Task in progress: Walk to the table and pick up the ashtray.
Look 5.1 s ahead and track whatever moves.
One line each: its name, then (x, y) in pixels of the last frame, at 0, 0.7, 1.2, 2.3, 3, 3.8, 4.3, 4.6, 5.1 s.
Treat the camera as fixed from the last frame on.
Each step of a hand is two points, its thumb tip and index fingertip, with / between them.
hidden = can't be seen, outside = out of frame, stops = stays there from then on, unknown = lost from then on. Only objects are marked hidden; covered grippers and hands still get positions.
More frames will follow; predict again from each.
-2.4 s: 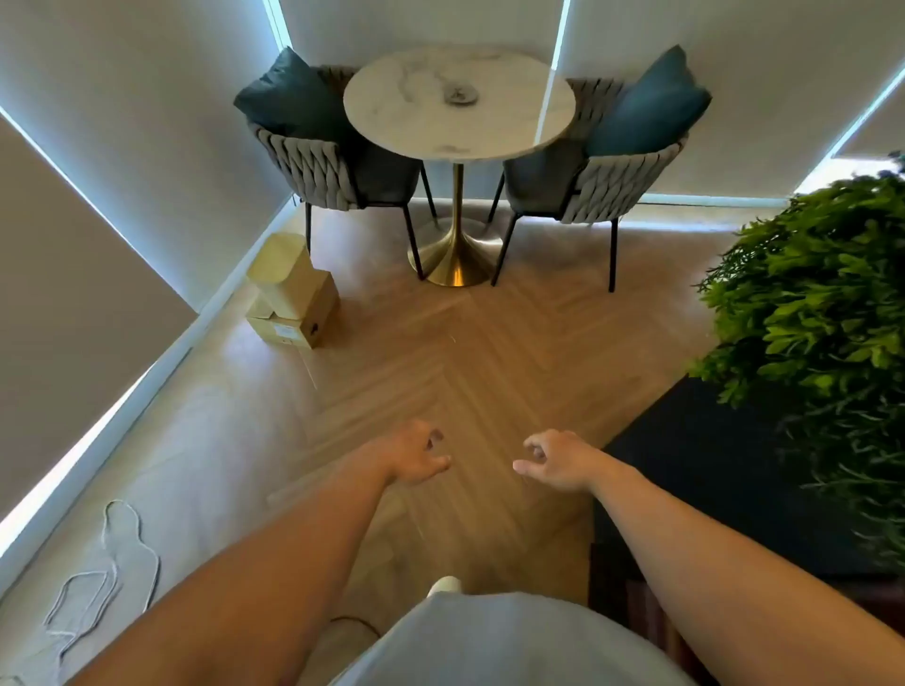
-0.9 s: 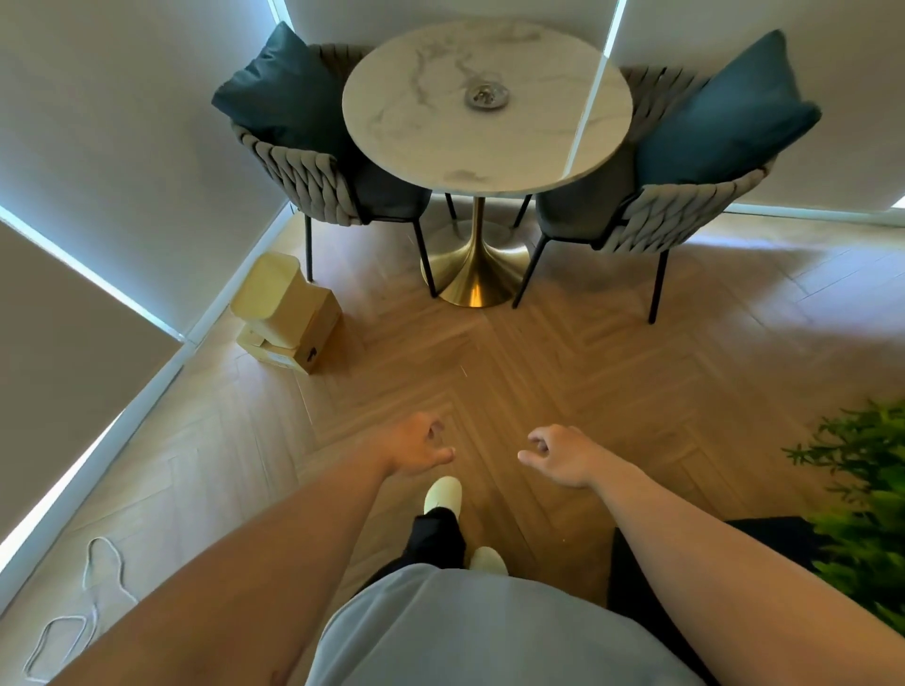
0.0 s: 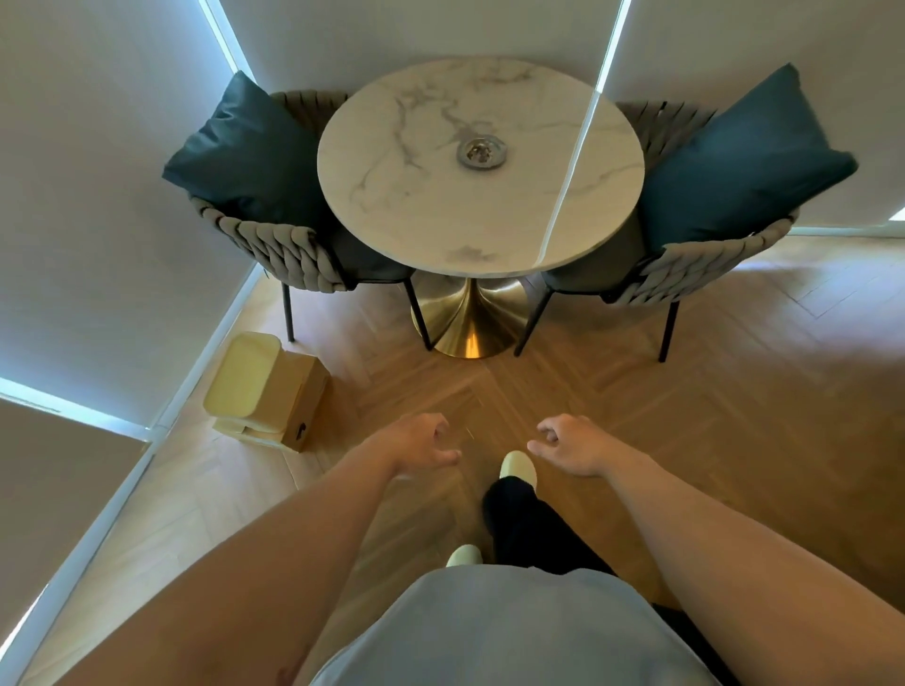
round metal ashtray: (481, 151) (481, 151) (481, 151) (481, 151) (483, 150) (480, 154) (470, 164) (469, 174) (484, 196)
left hand: (461, 455)/(447, 427) (491, 308)/(475, 300) (490, 251)/(475, 250) (470, 161)/(453, 154) (476, 170)/(458, 137) (473, 168)/(459, 144) (465, 177)/(452, 156) (462, 189)/(451, 165) (480, 215)/(466, 187)
right hand: (527, 442)/(539, 424) (540, 298)/(547, 295) (531, 242)/(538, 245) (504, 150)/(514, 149) (496, 169)/(503, 133) (488, 172)/(497, 141) (479, 186)/(488, 152) (479, 198)/(488, 161) (497, 219)/(502, 182)

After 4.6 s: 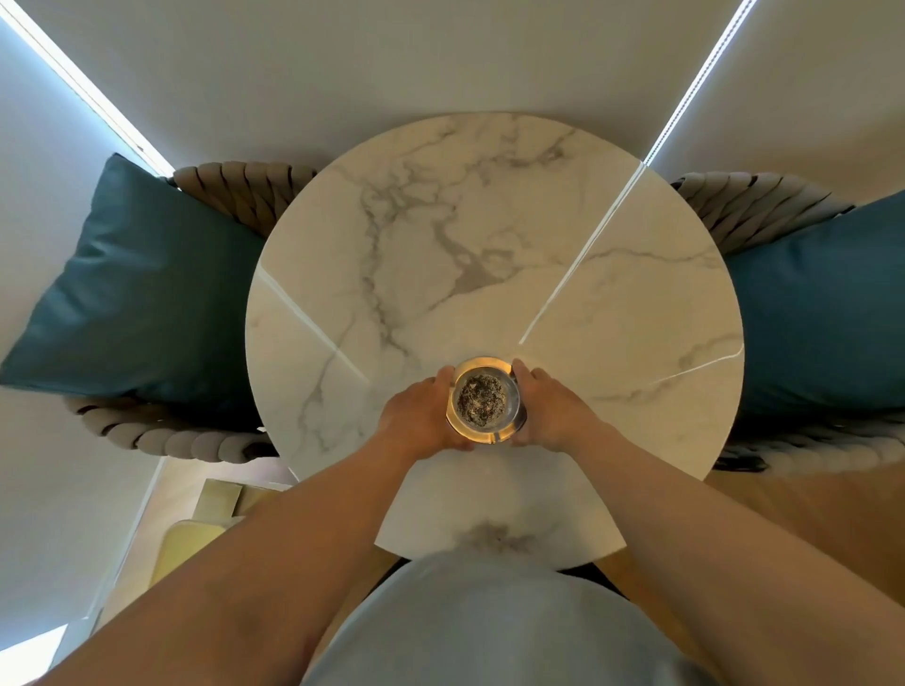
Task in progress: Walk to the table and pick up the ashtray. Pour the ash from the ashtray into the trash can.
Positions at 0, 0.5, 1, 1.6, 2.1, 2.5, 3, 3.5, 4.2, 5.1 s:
round metal ashtray: (485, 399) (513, 458) (525, 528) (366, 581) (153, 667) outside outside (114, 652) (163, 607) (183, 575)
left hand: (477, 447)/(455, 379) (510, 515)/(483, 437) (534, 597)/(491, 512) (394, 640)/(322, 572) outside/(101, 675) outside outside outside/(67, 680) (175, 639)/(116, 623) (200, 636)/(106, 646)
right hand: (504, 447)/(513, 361) (537, 512)/(540, 419) (560, 587)/(542, 477) (416, 627)/(371, 528) (202, 685)/(152, 621) outside/(43, 667) outside/(63, 634) (156, 660)/(103, 610) (157, 575)/(162, 576) (185, 549)/(185, 549)

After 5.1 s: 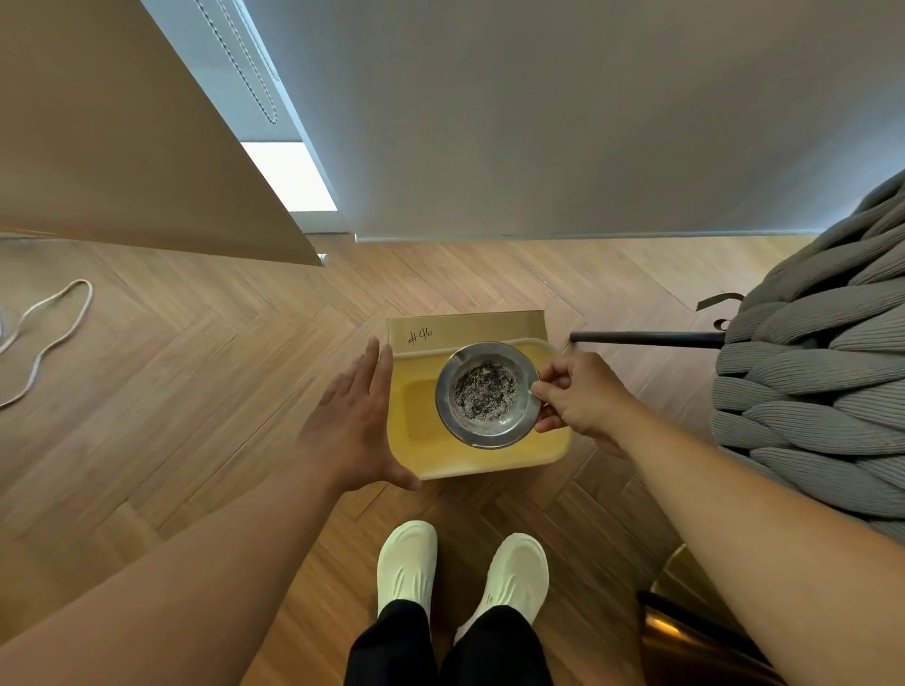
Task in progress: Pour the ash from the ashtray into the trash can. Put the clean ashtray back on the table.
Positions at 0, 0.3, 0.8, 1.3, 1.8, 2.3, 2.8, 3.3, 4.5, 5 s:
round metal ashtray: (488, 395) (487, 387) (468, 394) (476, 396) (488, 394) (507, 386) (483, 394) (477, 394) (466, 437) (470, 605)
left hand: (426, 486)/(384, 338) (419, 484)/(389, 340) (419, 483)/(386, 340) (420, 483)/(387, 341) (426, 477)/(389, 337) (438, 446)/(421, 341) (459, 449)/(441, 349) (459, 450)/(441, 352) (440, 531)/(407, 377) outside/(336, 466)
right hand: (534, 389)/(534, 387) (529, 387)/(532, 385) (521, 419)/(518, 433) (518, 412)/(517, 422) (530, 425)/(532, 433) (548, 400)/(546, 394) (532, 400)/(527, 396) (521, 396)/(523, 355) (492, 518)/(507, 416) outside/(565, 556)

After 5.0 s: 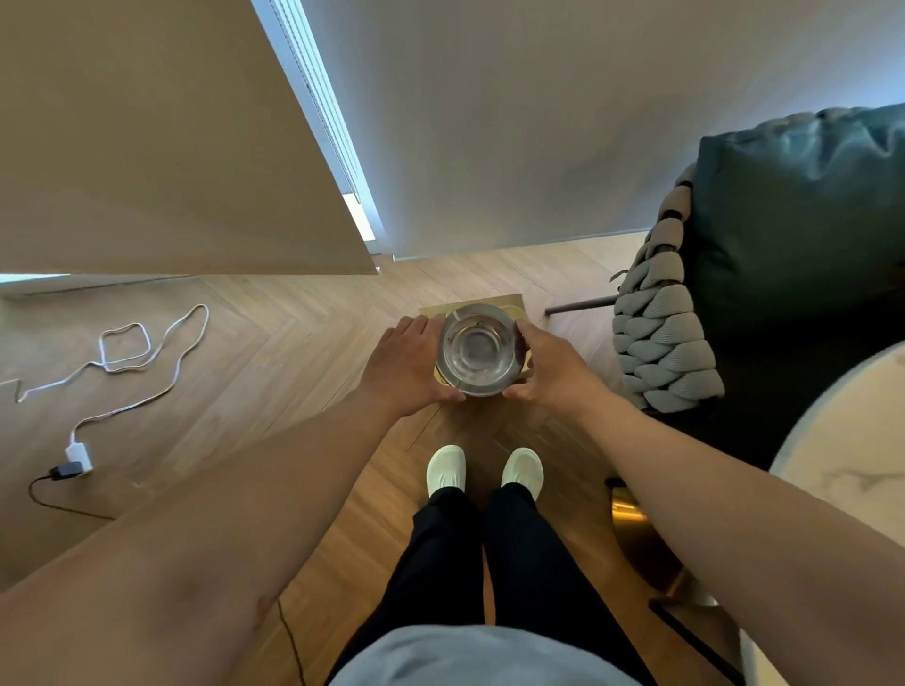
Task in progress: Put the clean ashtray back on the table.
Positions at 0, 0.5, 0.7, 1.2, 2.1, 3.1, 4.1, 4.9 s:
round metal ashtray: (481, 349) (491, 376) (493, 391) (626, 465) outside outside outside outside
left hand: (469, 400)/(444, 323) (475, 437)/(452, 344) (473, 451)/(459, 352) (578, 509)/(609, 409) outside outside outside outside
right hand: (499, 393)/(503, 338) (511, 433)/(523, 367) (509, 449)/(523, 376) (614, 524)/(668, 454) outside outside outside outside

